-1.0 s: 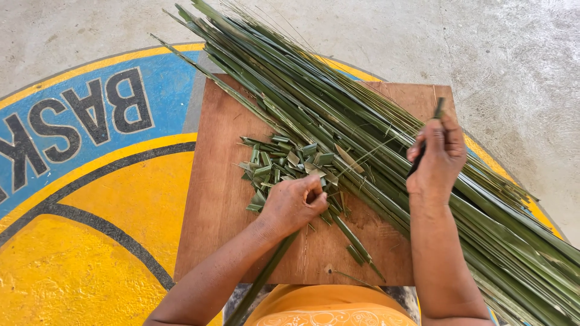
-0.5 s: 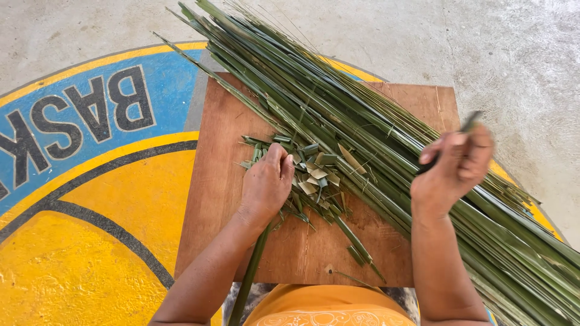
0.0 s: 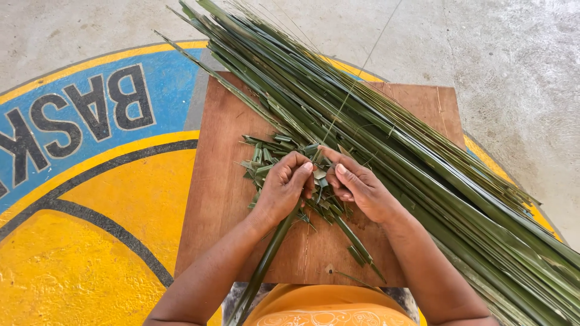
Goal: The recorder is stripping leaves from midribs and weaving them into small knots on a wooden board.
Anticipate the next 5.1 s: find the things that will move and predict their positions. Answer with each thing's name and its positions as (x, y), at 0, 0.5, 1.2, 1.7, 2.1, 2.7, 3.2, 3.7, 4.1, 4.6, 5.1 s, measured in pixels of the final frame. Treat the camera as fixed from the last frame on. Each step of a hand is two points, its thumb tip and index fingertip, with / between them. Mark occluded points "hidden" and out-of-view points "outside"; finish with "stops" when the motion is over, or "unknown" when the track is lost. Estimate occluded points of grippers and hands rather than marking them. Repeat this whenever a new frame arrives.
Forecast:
green palm leaflet with bare midrib: (308, 174) (320, 177) (319, 170) (323, 166) (325, 173) (318, 166) (323, 165) (322, 164) (319, 163) stops
small black-handled knife: (399, 159) (356, 170) (343, 176) (343, 165) (343, 157) (346, 171) (348, 183) (353, 173) hidden hidden hidden
left hand: (309, 164)/(312, 171) (330, 188)/(318, 157) (318, 174)/(319, 175) (318, 172)/(318, 177) (325, 181)/(323, 183) (313, 168)/(319, 178) (316, 170)/(321, 182) (315, 169)/(319, 179) (317, 171)/(321, 179) (314, 169)/(320, 180) (314, 170)/(318, 185)
right hand: (340, 168)/(320, 152) (353, 153)/(345, 135) (342, 165)/(330, 146) (333, 172)/(326, 152) (345, 158)/(341, 139) (333, 173)/(325, 155) (341, 166)/(333, 153) (353, 162)/(345, 140) (333, 172)/(323, 159) (329, 177)/(316, 160) (329, 177)/(316, 161)

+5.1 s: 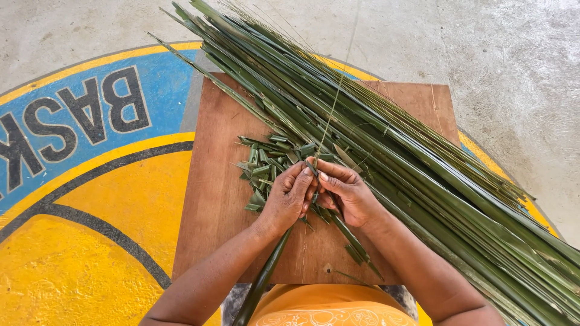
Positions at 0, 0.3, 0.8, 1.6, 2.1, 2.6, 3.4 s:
green palm leaflet with bare midrib: (312, 166) (313, 164) (314, 167) (317, 162) (314, 164) (324, 168) (322, 166)
small black-handled knife: hidden hidden (338, 190) (359, 168) (371, 154) (348, 176) (345, 172)
left hand: (310, 170)/(314, 185) (314, 174)/(317, 188) (310, 168)/(313, 183) (317, 178)/(315, 177) (314, 177)/(312, 177) (311, 166)/(323, 161) (325, 181)/(319, 182)
right hand: (325, 177)/(312, 162) (326, 172)/(317, 158) (330, 173)/(318, 161) (330, 167)/(322, 156) (367, 144)/(364, 129) (345, 165)/(335, 149) (345, 162)/(334, 143)

